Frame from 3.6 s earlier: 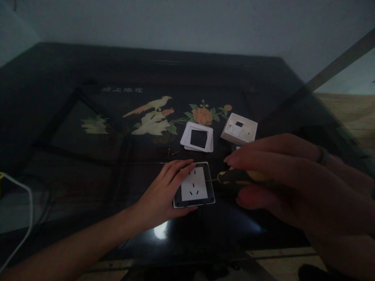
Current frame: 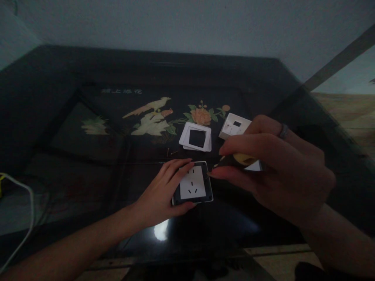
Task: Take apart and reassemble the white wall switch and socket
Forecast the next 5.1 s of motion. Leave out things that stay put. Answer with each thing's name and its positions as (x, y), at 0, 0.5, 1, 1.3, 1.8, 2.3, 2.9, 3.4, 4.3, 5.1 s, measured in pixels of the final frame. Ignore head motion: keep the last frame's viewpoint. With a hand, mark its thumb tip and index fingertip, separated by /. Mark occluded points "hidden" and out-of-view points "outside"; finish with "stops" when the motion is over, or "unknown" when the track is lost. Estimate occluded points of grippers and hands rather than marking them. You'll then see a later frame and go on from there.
yellow and black screwdriver: (230, 162) (238, 158) (258, 141) (218, 154) (195, 160) stops
white five-hole socket in mounting box: (192, 183) (192, 182) (192, 183) (196, 189) stops
small metal screw: hidden hidden hidden hidden hidden hidden hidden (207, 161) (181, 181) (186, 188)
left hand: (192, 202)/(195, 165) (192, 203)/(194, 164) (177, 176)/(184, 166) (181, 182)/(189, 173) (173, 168)/(183, 164) (199, 142)/(199, 142) (199, 138)/(196, 139) (205, 166)/(203, 165) (178, 182)/(182, 181) (184, 190)/(187, 190)
right hand: (207, 169)/(216, 154) (232, 161)/(221, 143) (270, 142)/(278, 133) (229, 156)/(230, 151) (211, 160)/(203, 156) (205, 157)/(201, 151) (206, 160)/(204, 152) (211, 163)/(210, 163) (195, 223)/(191, 179) (196, 209)/(192, 176)

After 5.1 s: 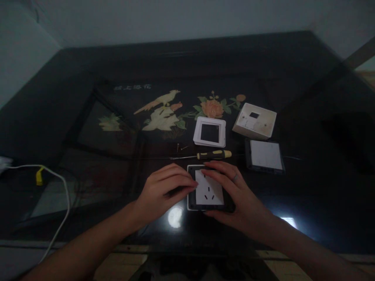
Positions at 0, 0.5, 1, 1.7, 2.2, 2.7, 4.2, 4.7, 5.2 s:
yellow and black screwdriver: (206, 156) (206, 156) (206, 156) (206, 156) (206, 156) (206, 156) (172, 121) (149, 151) (151, 155)
left hand: (194, 187)/(198, 187) (196, 189)/(200, 189) (196, 189)/(201, 189) (194, 186)/(196, 183) (193, 185)/(192, 187) (193, 182)/(195, 177) (182, 132)/(179, 93) (154, 149)/(128, 117) (159, 158)/(132, 126)
right hand: (208, 206)/(202, 173) (206, 207)/(201, 173) (207, 208)/(200, 175) (207, 209)/(200, 175) (207, 209)/(199, 175) (207, 209)/(199, 175) (220, 208)/(208, 176) stops

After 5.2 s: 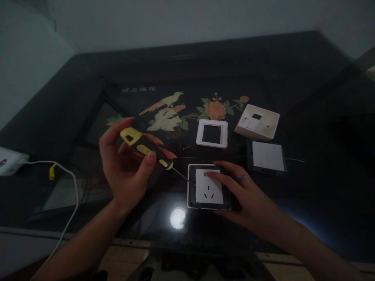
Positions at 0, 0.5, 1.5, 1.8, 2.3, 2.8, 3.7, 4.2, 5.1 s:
yellow and black screwdriver: (154, 153) (152, 169) (179, 175) (176, 162) (178, 162) (181, 168) (185, 180) (185, 180) (179, 166)
left hand: (161, 155)/(137, 126) (169, 175)/(121, 144) (188, 190)/(204, 173) (186, 197)/(216, 179) (190, 194)/(207, 176) (198, 190)/(195, 178) (181, 185)/(212, 167) (186, 188)/(219, 178) (179, 176)/(202, 158)

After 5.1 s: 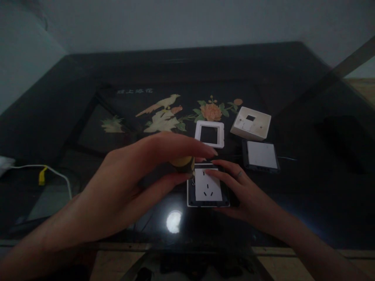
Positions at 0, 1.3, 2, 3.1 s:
yellow and black screwdriver: (183, 163) (185, 164) (191, 170) (175, 156)
left hand: (184, 173)/(206, 154) (189, 176)/(201, 148) (184, 169)/(211, 146) (185, 156)/(187, 141)

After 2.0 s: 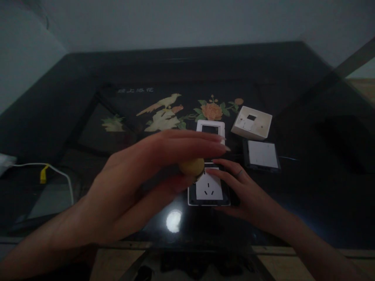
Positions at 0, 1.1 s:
yellow and black screwdriver: (192, 168) (177, 153)
left hand: (185, 167)/(213, 144) (186, 154)/(188, 138)

